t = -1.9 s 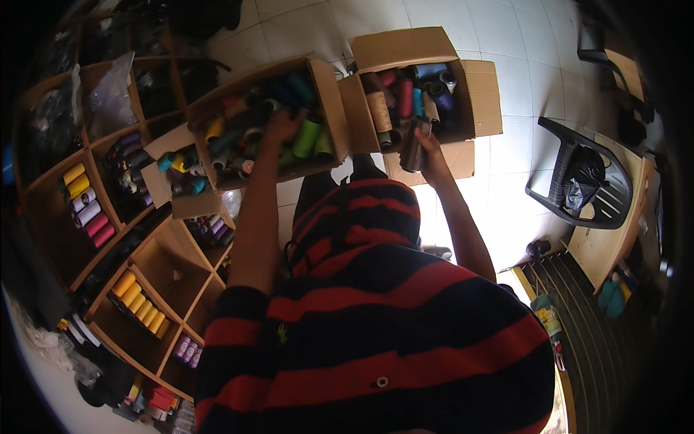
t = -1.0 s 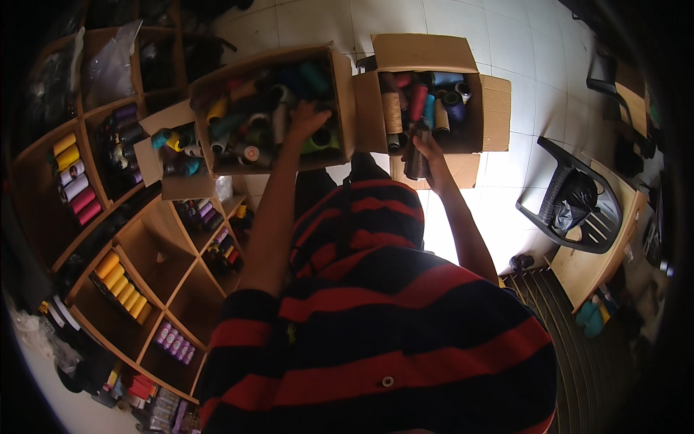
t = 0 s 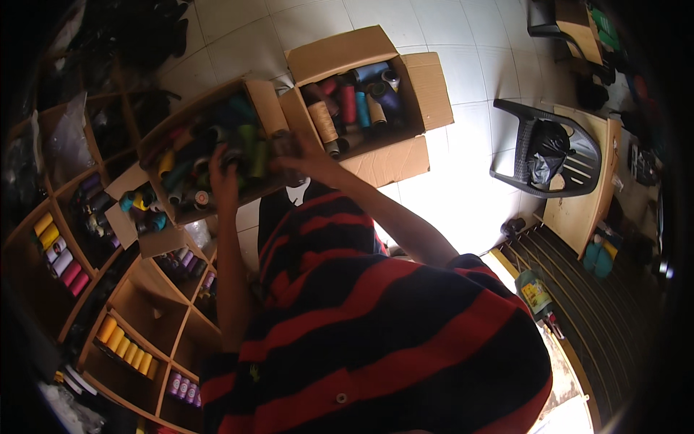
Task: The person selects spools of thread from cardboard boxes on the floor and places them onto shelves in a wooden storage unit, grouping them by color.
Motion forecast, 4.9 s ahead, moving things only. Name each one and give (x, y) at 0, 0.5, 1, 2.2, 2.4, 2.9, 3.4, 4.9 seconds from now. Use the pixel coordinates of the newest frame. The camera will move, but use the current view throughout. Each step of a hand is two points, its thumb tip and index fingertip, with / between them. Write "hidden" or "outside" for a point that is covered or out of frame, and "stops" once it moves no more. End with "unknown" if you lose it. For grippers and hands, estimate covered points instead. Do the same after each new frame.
dark maroon thread spool: (313, 94) (313, 94) hidden hidden hidden hidden hidden (211, 186)
burgundy thread spool: (348, 104) (348, 104) (348, 104) (348, 104) (348, 104) (348, 104) hidden (366, 103)
left hand: (233, 165)/(223, 146) (241, 171)/(227, 156) (260, 176)/(244, 162) (349, 138)/(347, 113) (346, 151)/(345, 129) (353, 129)/(347, 114) (347, 121)/(342, 94) (184, 199)/(200, 177)
right hand: (279, 162)/(287, 133) (256, 152)/(259, 139) (324, 108)/(327, 99) (390, 113)/(384, 109) (379, 105)/(381, 97) (377, 114)/(384, 102) (355, 93)/(354, 86) (378, 99)/(383, 99)

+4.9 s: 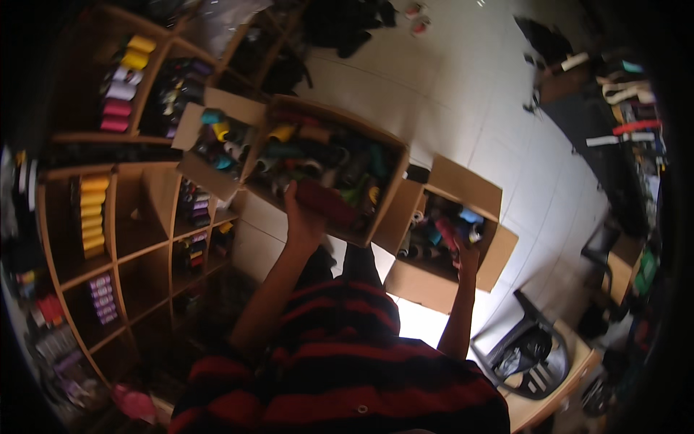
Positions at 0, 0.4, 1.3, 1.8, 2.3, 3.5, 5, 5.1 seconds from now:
dark maroon thread spool: (325, 203) (251, 263) (167, 386) (117, 358) (118, 351) (115, 349) stops
burgundy thread spool: (449, 233) (372, 280) (161, 364) (117, 355) (112, 345) (111, 334) (109, 341) (109, 341)
left hand: (289, 186)/(315, 183) (224, 255)/(249, 246) (178, 381)/(170, 370) (118, 351)/(119, 358) (119, 346)/(119, 353) (119, 343)/(115, 351) (123, 333)/(118, 331) (124, 333)/(118, 330)
right hand: (457, 236)/(459, 238) (392, 282)/(385, 272) (173, 360)/(166, 350) (126, 356)/(119, 348) (118, 344)/(112, 337) (114, 330)/(109, 329) (99, 329)/(98, 328) (98, 330)/(97, 329)

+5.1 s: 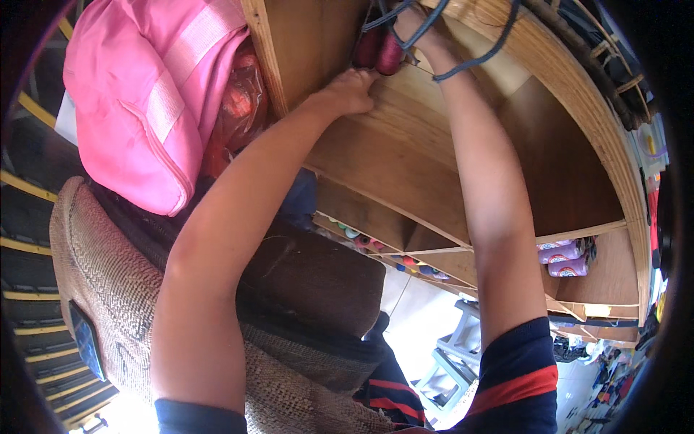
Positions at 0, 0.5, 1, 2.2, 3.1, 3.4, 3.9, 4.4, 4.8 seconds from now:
grey thread spool: hidden hidden (418, 11) (415, 35) hidden hidden hidden hidden hidden
left hand: (375, 99)/(377, 75) (382, 105)/(381, 80) (385, 106)/(377, 84) (382, 107)/(377, 87) (373, 105)/(375, 89) (391, 109)/(395, 96) (402, 243)/(394, 225) (535, 389)/(530, 387) (534, 353)/(527, 355)
right hand: (398, 18)/(395, 13) (396, 4)/(395, 1) outside (409, 60)/(416, 54) (401, 83)/(408, 71) (421, 174)/(432, 157) (524, 390)/(529, 375) outside outside

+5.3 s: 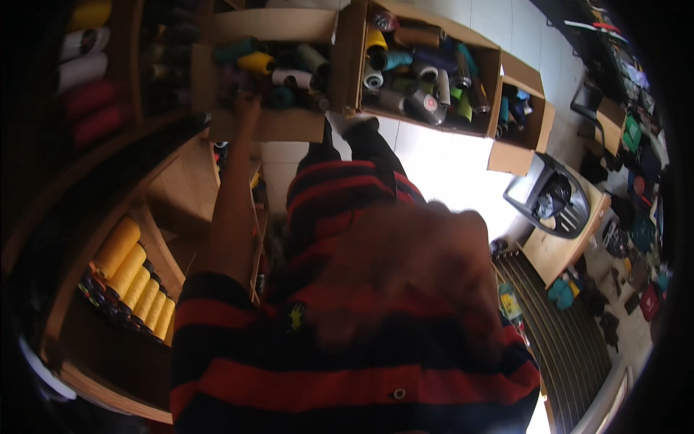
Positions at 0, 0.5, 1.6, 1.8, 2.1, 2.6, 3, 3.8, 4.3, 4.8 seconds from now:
magenta thread spool: hidden hidden (383, 114) (394, 110) (405, 124) (401, 124) (389, 122) (384, 117) (398, 132) (449, 147)
teal thread spool: (281, 98) (281, 98) (258, 82) (254, 75) (246, 77) stops
brown spool with yellow label: (313, 100) (313, 100) (313, 100) (313, 100) (314, 100) (295, 95) (298, 96) (240, 73) (235, 67) hidden
left hand: (255, 94)/(250, 92) (256, 87)/(252, 84) (268, 89)/(249, 79) (259, 77)/(244, 67) (307, 109)/(303, 91) (279, 89)/(274, 79) (292, 105)/(285, 87) (228, 68)/(222, 60) (298, 106)/(302, 103) (302, 111)/(299, 100)
right hand: (471, 296)/(381, 270) (500, 130)/(275, 153) (392, 93)/(387, 94) (416, 89)/(403, 89) (418, 92)/(397, 97) (410, 94)/(391, 98) (398, 89)/(381, 96) (392, 87)/(377, 94) (409, 101)/(390, 108) (467, 120)/(444, 117)

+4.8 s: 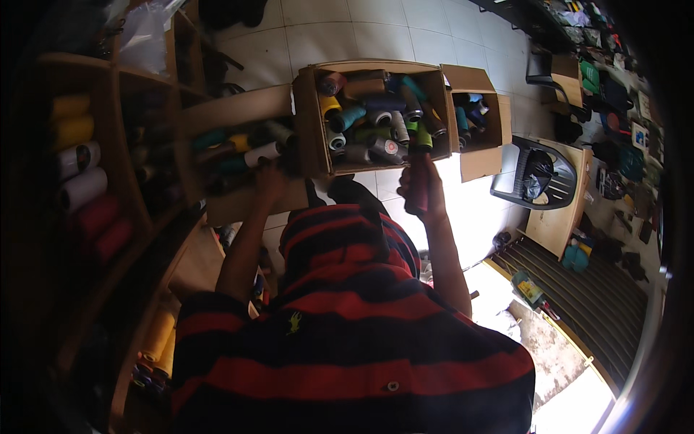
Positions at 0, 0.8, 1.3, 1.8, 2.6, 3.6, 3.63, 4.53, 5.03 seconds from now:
magenta thread spool: (419, 184) (457, 147) (450, 171) (379, 304) (350, 374) (329, 431) (327, 430) (321, 425) outside
crimson thread spool: hidden (368, 211) (416, 240) (369, 352) (355, 390) (358, 422) (356, 422) (345, 423) outside
left hand: (286, 181)/(281, 170) (370, 172)/(364, 155) (445, 198)/(423, 175) (388, 324)/(363, 302) (360, 377)/(342, 376) outside/(327, 423) outside/(326, 422) outside outside
right hand: (428, 155)/(408, 159) (476, 116)/(448, 118) (471, 166)/(445, 134) (405, 264)/(406, 265) (338, 392)/(340, 383) (315, 383)/(310, 382) (314, 385)/(308, 384) outside/(311, 427) outside

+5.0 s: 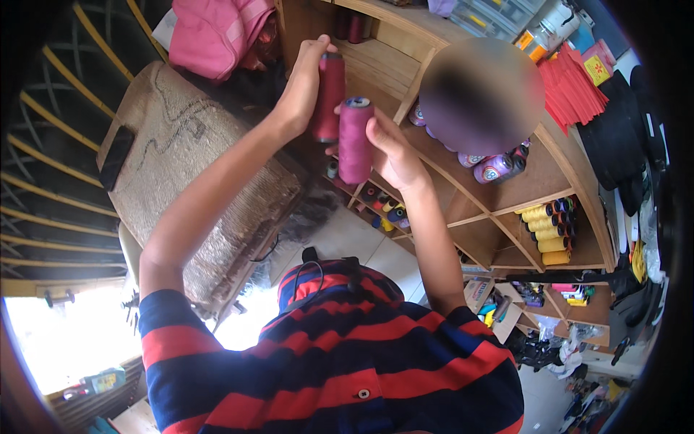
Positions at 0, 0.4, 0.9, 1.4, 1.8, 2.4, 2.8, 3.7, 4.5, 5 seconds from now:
magenta thread spool: (356, 140) (365, 70) (381, 40) (377, 37) (372, 34) (372, 34) (372, 34) (370, 40) (398, 50) (398, 45)
crimson thread spool: (329, 98) (322, 60) (333, 62) (337, 68) (333, 57) (389, 48) (393, 45) hidden (368, 33) (368, 33)
left hand: (320, 39)/(332, 57) (330, 54)/(321, 52) (336, 61)/(331, 56) (341, 68)/(342, 63) (335, 55)/(336, 51) (338, 64)/(337, 58) (342, 70)/(344, 67) (347, 78)/(347, 75) (349, 83)/(349, 85) (347, 78)/(348, 82)
right hand: (374, 119)/(342, 106) (363, 60)/(373, 56) (380, 29)/(393, 26) (373, 34)/(386, 31) (360, 53)/(359, 53) (383, 54)/(390, 51) (384, 52)/(393, 50) (376, 32)/(390, 25) (389, 50)/(398, 48) (386, 46)/(398, 45)

